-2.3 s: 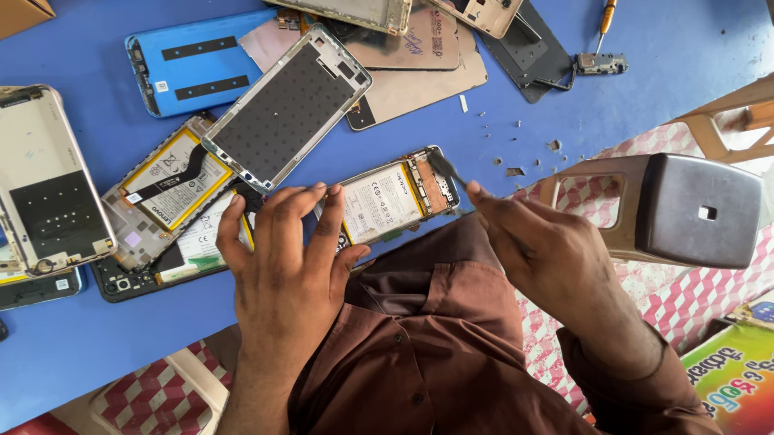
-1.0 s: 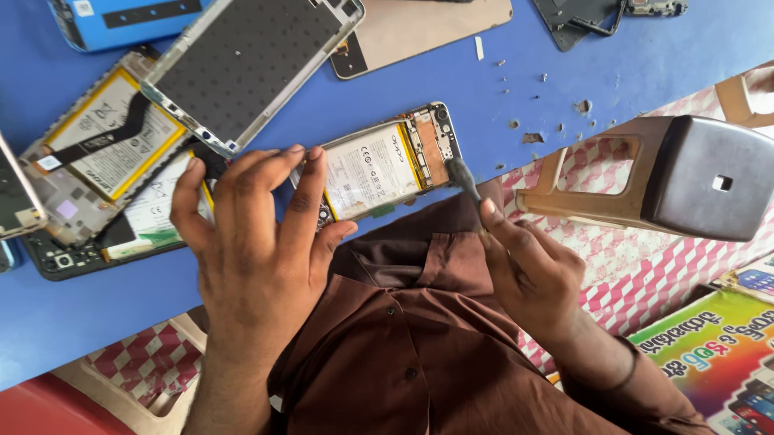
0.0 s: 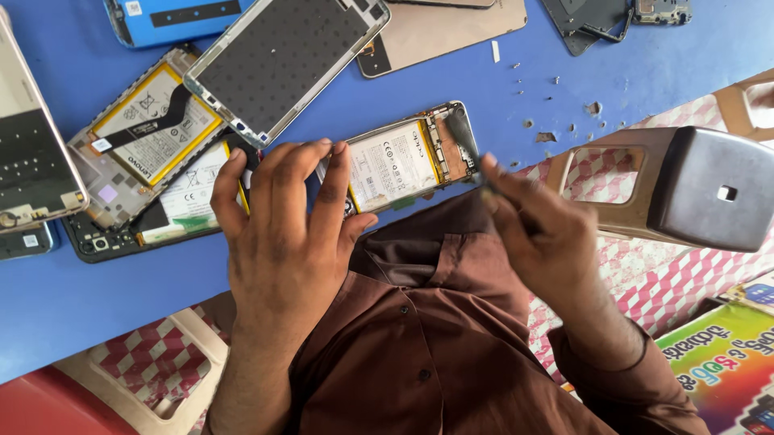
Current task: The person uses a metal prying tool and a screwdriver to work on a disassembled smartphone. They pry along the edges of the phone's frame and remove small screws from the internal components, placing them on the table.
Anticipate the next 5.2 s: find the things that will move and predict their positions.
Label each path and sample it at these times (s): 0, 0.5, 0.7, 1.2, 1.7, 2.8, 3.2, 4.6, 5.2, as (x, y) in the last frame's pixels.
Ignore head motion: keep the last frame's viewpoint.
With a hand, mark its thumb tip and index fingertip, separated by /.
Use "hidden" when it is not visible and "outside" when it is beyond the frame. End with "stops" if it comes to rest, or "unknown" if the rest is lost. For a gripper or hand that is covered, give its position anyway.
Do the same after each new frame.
grey and white toothbrush: (481, 169) (499, 171) (478, 165) (514, 176) (513, 185) (583, 137) (565, 125) (587, 137) (657, 175)
opened Oppo phone with copper shield: (394, 163) (385, 158) (382, 158) (383, 154) (387, 161) (383, 159) (378, 154) (381, 157) (389, 160)
left hand: (376, 223)/(340, 154) (370, 219)/(330, 151) (370, 218)/(327, 150) (365, 218)/(324, 148) (370, 217)/(330, 151) (368, 211)/(326, 152) (363, 202)/(323, 149) (366, 209)/(325, 150) (370, 212)/(331, 153)
right hand: (491, 199)/(492, 163) (506, 198)/(507, 160) (495, 192)/(495, 160) (519, 204)/(517, 180) (519, 210)/(523, 182) (545, 150)/(588, 124) (498, 145)/(538, 113) (521, 142)/(561, 113) (590, 181)/(625, 165)

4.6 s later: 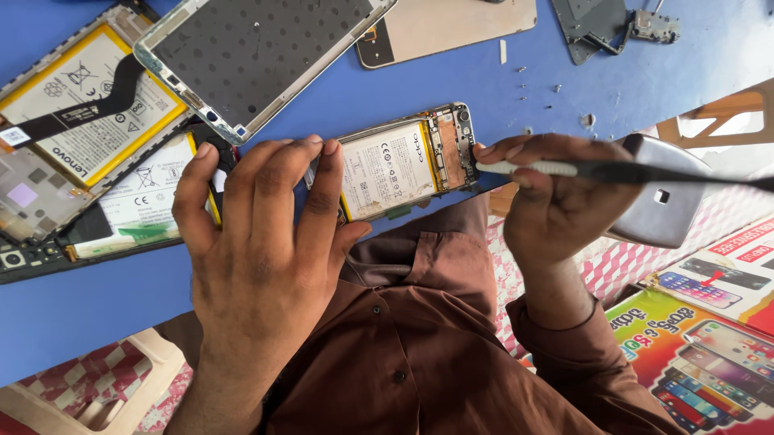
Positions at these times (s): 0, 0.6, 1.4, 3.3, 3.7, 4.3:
grey and white toothbrush: (629, 173) (677, 212) (642, 245) outside stops
opened Oppo phone with copper shield: (392, 167) (399, 170) (402, 172) (416, 185) (413, 184) (403, 176)
left hand: (368, 224)/(328, 157) (372, 227)/(336, 161) (373, 229)/(338, 160) (382, 239)/(348, 171) (382, 242)/(346, 171) (373, 237)/(338, 166)
right hand: (544, 163)/(593, 138) (602, 206)/(635, 192) (553, 213)/(604, 202) unknown

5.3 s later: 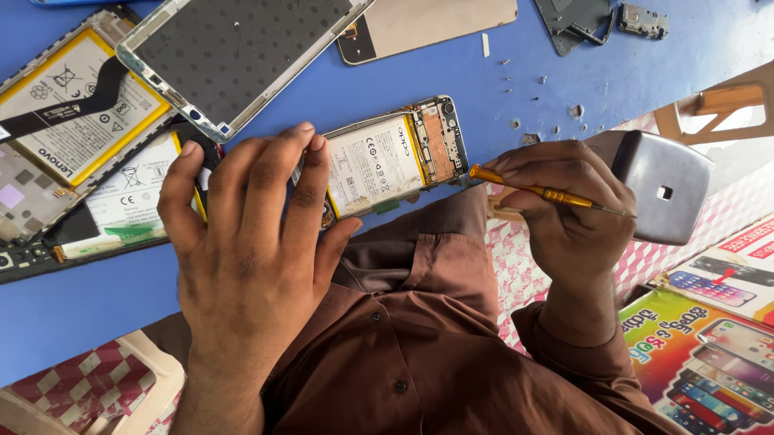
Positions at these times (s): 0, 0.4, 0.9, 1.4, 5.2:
orange precision screwdriver: (550, 193) (534, 180) (568, 172) (571, 156) hidden
opened Oppo phone with copper shield: (379, 161) (381, 163) (384, 163) (388, 165) (428, 118)
left hand: (354, 222)/(314, 152) (354, 217)/(314, 151) (354, 216)/(311, 152) (355, 226)/(312, 151) (65, 300)/outside
right hand: (501, 187)/(517, 177) (493, 166)/(514, 161) (502, 162)/(518, 153) (545, 147)/(547, 147) (560, 96)/(537, 108)

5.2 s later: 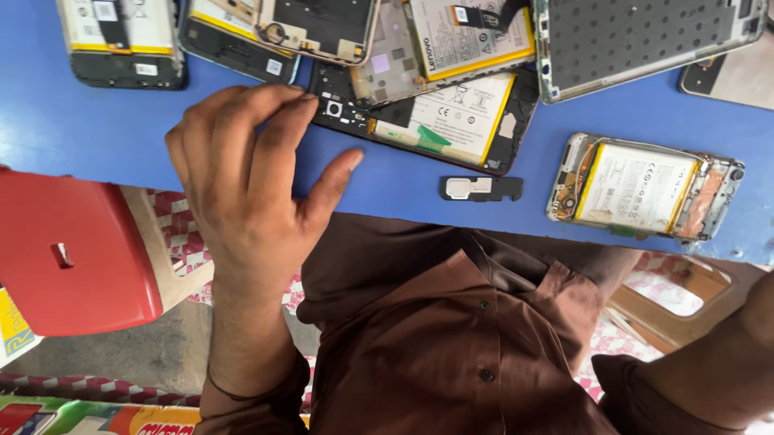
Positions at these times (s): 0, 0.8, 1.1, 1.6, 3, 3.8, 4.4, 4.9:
orange precision screwdriver: hidden (650, 241) (640, 242) (635, 249) (622, 285) outside outside outside
opened Oppo phone with copper shield: (645, 188) (612, 177) (604, 178) (617, 176) (605, 197) (590, 215) (575, 216) (577, 214)
opened black phone with green battery tab: (423, 116) (415, 133) (415, 133) (406, 127) (405, 102) stops
small black and silver speaker module: (480, 188) (480, 188) (480, 188) (480, 188) (438, 155) (479, 175) stops
left hand: (369, 152)/(307, 107) (381, 181)/(300, 191) (377, 182)/(309, 168) (367, 178)/(299, 121) (466, 253)/(425, 184) (636, 309)/(696, 226) (619, 279)/(687, 202) (614, 280)/(690, 209)
right hand: outside/(773, 249) (621, 190)/(625, 182) (601, 192)/(614, 181) (544, 241)/(595, 190) (545, 253)/(588, 218) outside outside outside

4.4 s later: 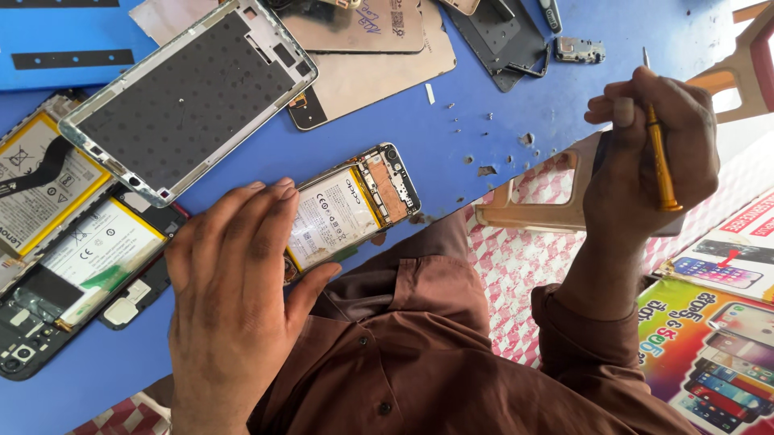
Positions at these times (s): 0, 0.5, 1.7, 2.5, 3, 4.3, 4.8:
orange precision screwdriver: (658, 139) (652, 71) (627, 55) (625, 52) stops
right hand: (625, 92)/(638, 81) (651, 81)/(686, 52) (614, 62)/(620, 40) (576, 72)/(579, 62) (578, 93)/(585, 89) (600, 89)/(612, 63) (564, 74)/(579, 45)

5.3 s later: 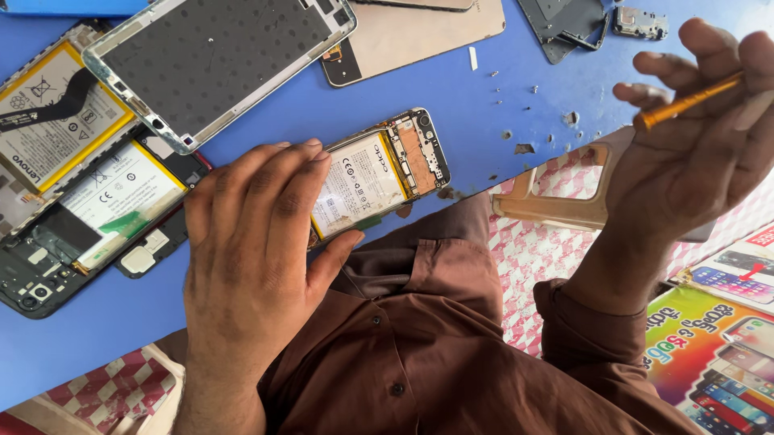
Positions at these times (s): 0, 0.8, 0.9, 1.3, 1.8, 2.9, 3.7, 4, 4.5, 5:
orange precision screwdriver: (714, 91) (610, 155) (574, 164) (544, 153) (534, 136) (528, 134) stops
opened Oppo phone with copper shield: (363, 178) (364, 180) (365, 179) (368, 176) (365, 174) (364, 162) (362, 162) (361, 164) stops
right hand: (752, 120)/(750, 53) (644, 153)/(579, 128) (604, 160)/(549, 142) (517, 145)/(509, 142) (511, 130)/(502, 125) (498, 126)/(492, 128) stops

